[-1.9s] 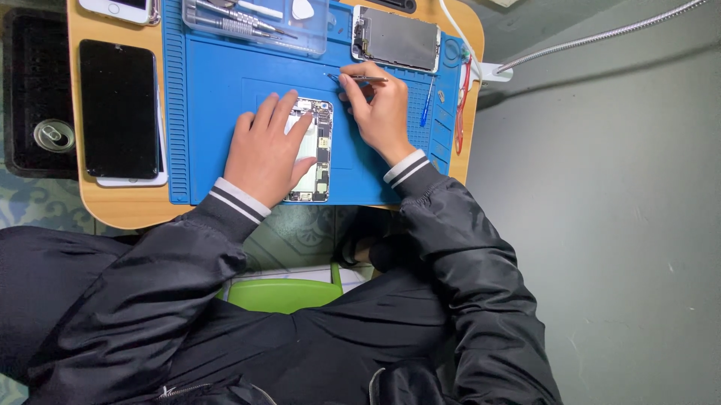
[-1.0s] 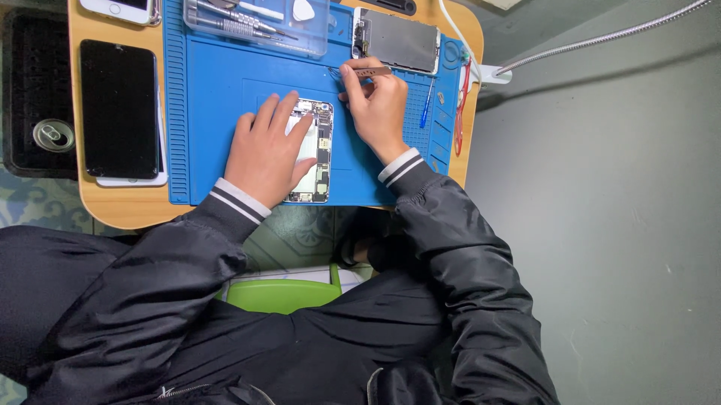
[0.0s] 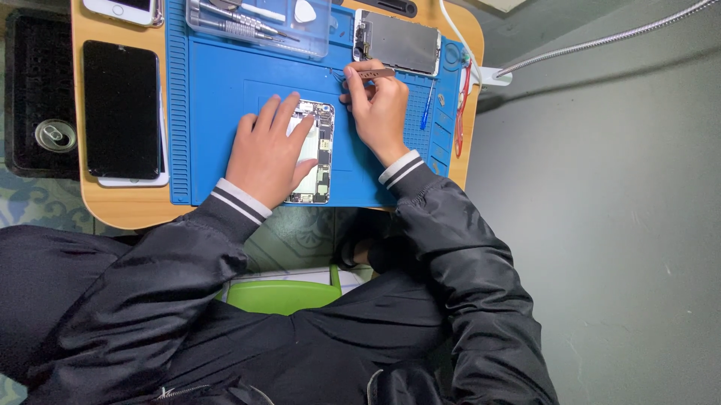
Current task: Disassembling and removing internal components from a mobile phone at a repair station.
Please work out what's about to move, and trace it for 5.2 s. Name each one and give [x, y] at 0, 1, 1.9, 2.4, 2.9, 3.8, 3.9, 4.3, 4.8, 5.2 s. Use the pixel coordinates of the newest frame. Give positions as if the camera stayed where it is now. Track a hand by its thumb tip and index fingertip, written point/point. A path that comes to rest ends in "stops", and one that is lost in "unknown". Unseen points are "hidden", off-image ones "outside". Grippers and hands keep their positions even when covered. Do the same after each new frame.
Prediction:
metal tweezers: [367, 73] [358, 78] [362, 75] [362, 74] [363, 76] [365, 75] [366, 75] [362, 75] [366, 76] [418, 87]
right hand: [346, 73]/[346, 76] [338, 77]/[337, 75] [343, 74]/[342, 77] [343, 72]/[343, 77] [342, 74]/[342, 76] [345, 73]/[344, 76] [344, 74]/[344, 76] [342, 74]/[342, 75] [344, 75]/[344, 76] [410, 87]/[403, 69]

